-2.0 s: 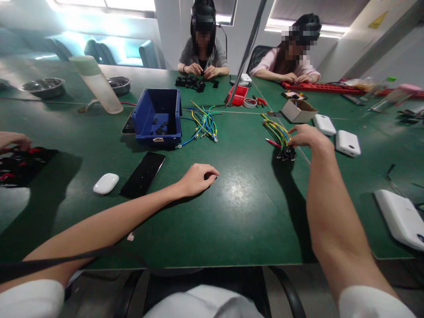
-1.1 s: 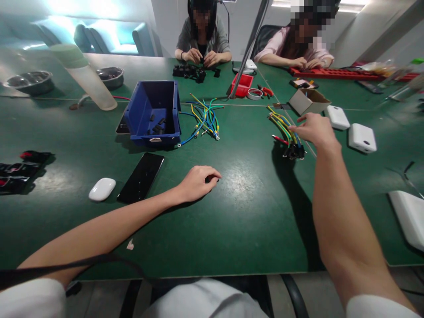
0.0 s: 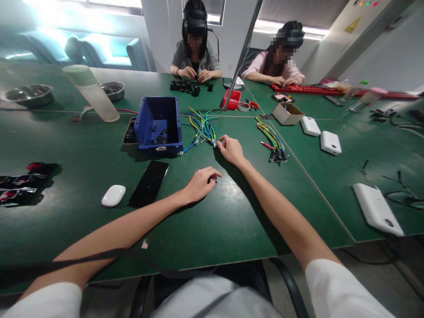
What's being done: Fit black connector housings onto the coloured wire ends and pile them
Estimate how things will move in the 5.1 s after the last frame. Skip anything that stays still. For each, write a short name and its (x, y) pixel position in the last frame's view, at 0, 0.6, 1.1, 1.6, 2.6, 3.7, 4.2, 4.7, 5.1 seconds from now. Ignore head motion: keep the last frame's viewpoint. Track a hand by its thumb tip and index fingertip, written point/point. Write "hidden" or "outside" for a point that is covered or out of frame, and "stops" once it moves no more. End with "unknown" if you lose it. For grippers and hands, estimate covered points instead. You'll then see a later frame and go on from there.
green-yellow wire with ring terminal: hidden (202, 126) (205, 127) (205, 126) (217, 124) hidden (246, 133) (246, 138) (245, 139)
black connector housing: (213, 180) (215, 181) (215, 181) (216, 181) (215, 182) (214, 182) (214, 181) (219, 174) (217, 174)
left hand: (212, 181)/(221, 179) (212, 183)/(221, 182) (213, 183)/(221, 183) (213, 183)/(221, 183) (213, 183)/(221, 184) (213, 183)/(221, 184) (215, 181)/(221, 182) (219, 177)/(221, 177) (220, 177)/(221, 180)
right hand: (219, 143)/(219, 143) (204, 141)/(207, 137) (212, 142)/(212, 142) (215, 136)/(216, 137) (234, 124)/(236, 126) unknown

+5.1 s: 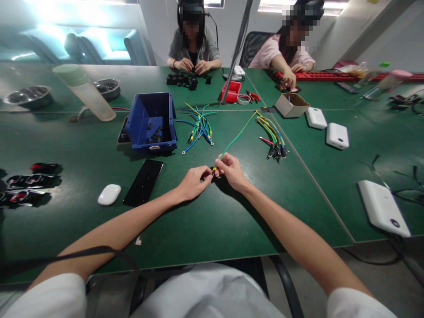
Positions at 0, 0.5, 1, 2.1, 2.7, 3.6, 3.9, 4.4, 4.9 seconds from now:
black connector housing: (210, 172) (192, 160) hidden hidden hidden hidden hidden hidden hidden
left hand: (212, 176)/(214, 178) (200, 157)/(200, 159) (167, 133)/(166, 134) (165, 138)/(161, 142) (163, 137)/(167, 136) (163, 136)/(162, 132) (156, 132)/(160, 130) (155, 132)/(158, 123) (161, 131)/(163, 132)

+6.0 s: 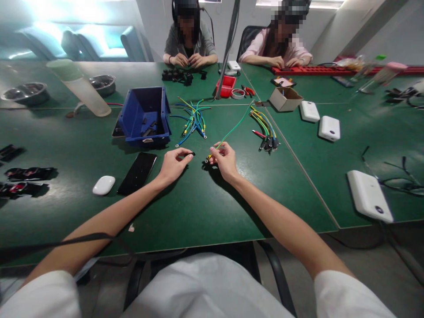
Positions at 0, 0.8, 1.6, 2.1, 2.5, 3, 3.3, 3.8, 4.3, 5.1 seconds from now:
green-yellow wire with ring terminal: (233, 129) (238, 135) (239, 143) (239, 143) (238, 145) (240, 146) (241, 147) (239, 148) stops
left hand: (193, 156)/(193, 155) (197, 162)/(198, 160) stops
right hand: (211, 148)/(214, 148) (211, 147)/(217, 148) (209, 148)/(216, 150) (208, 149)/(215, 150) (206, 151)/(213, 152) stops

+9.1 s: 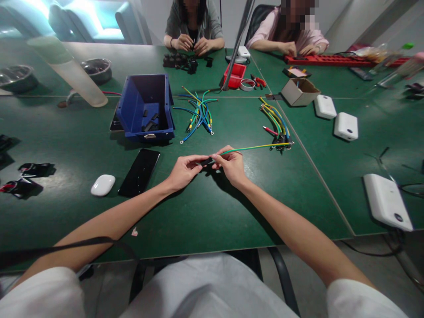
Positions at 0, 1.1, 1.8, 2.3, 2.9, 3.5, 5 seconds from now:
green-yellow wire with ring terminal: (250, 148) (249, 146) (249, 146) (249, 147) (249, 146) (246, 136) (235, 133)

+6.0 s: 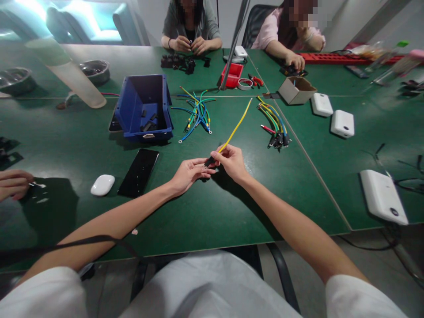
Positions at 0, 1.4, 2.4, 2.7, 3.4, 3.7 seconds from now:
green-yellow wire with ring terminal: (235, 130) (245, 136) (247, 137) (247, 137) (245, 136) (241, 137)
left hand: (210, 168)/(213, 161) (210, 169)/(211, 161) (210, 171)/(208, 166) (210, 171)/(208, 167) (212, 168)/(208, 171) (211, 169)/(207, 172)
right hand: (211, 154)/(215, 155) (213, 153)/(213, 150) (211, 157)/(212, 153) (211, 157)/(211, 155) (210, 160)/(209, 156) (208, 161)/(207, 158)

